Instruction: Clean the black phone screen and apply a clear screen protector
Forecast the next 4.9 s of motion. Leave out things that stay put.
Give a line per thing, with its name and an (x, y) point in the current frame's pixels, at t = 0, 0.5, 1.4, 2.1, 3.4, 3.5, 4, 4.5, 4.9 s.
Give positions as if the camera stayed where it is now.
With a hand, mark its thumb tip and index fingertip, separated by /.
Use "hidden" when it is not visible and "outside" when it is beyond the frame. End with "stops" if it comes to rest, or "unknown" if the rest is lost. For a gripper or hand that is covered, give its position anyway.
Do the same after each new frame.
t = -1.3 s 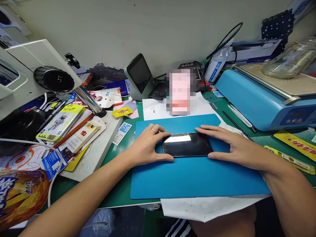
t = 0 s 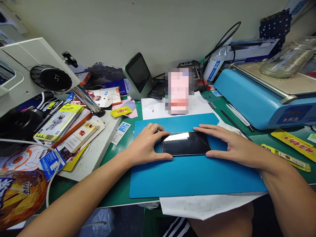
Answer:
left hand: (174, 159)/(172, 134) (174, 158)/(173, 134) (174, 158)/(172, 134) (174, 158)/(172, 135) (174, 157)/(171, 135) (174, 157)/(171, 135) (173, 158)/(169, 130) (170, 157)/(165, 137) (171, 158)/(165, 139)
right hand: (206, 151)/(195, 127) (206, 151)/(195, 128) (206, 152)/(194, 129) (205, 152)/(195, 126) (206, 152)/(194, 129) (205, 152)/(194, 129) (205, 152)/(194, 129) (206, 148)/(196, 129) (230, 131)/(229, 127)

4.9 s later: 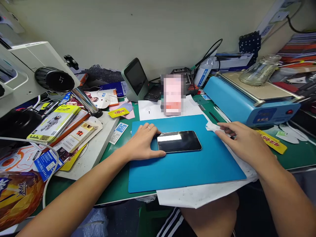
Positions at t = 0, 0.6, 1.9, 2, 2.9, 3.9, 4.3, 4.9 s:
white cleaning cloth: (214, 128) (171, 139) (202, 140) (208, 139) (198, 139) (197, 135) (198, 137) (195, 132)
right hand: (216, 129)/(216, 126) (173, 138)/(171, 141) (200, 138)/(199, 141) (206, 134)/(203, 138) (199, 151)/(191, 141) (192, 144)/(188, 134) (195, 147)/(189, 140) (191, 141)/(186, 135)

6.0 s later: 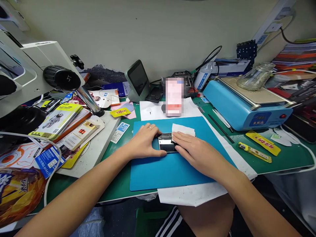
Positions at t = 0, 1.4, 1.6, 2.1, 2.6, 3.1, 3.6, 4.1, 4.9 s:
white cleaning cloth: (183, 132) (201, 142) (198, 142) (192, 136) (190, 136) (191, 136) (197, 139) (197, 136) (195, 132)
right hand: (177, 148)/(169, 138) (196, 163)/(190, 147) (190, 162)/(186, 147) (198, 150)/(186, 143) (198, 151)/(186, 144) (199, 153)/(187, 148) (205, 155)/(192, 148) (198, 151)/(187, 141) (191, 140)/(185, 134)

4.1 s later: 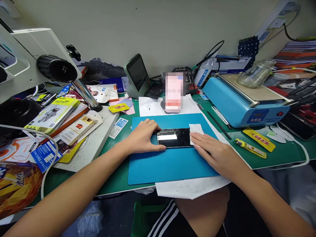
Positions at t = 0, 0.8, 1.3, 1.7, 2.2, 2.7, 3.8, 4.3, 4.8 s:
white cleaning cloth: (196, 132) (195, 128) (195, 128) (196, 130) (197, 131) (172, 128) (173, 129) (175, 128) (177, 128)
right hand: (196, 146)/(186, 136) (190, 136)/(184, 130) (192, 137)/(186, 132) (194, 139)/(187, 134) (191, 145)/(187, 135) (165, 143)/(159, 134) (163, 142)/(158, 134) (163, 142)/(159, 134) (164, 140)/(161, 134)

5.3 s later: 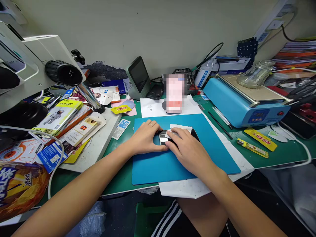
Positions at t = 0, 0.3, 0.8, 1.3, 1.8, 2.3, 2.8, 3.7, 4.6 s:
white cleaning cloth: (180, 128) (180, 128) (180, 130) (201, 136) (202, 134) (199, 133) stops
right hand: (167, 141)/(165, 133) (166, 140)/(164, 133) (166, 147)/(164, 137) (187, 155)/(189, 140) (189, 148)/(193, 137) (188, 147)/(192, 132) (189, 146)/(191, 130) (190, 149)/(191, 132) (191, 150)/(192, 132)

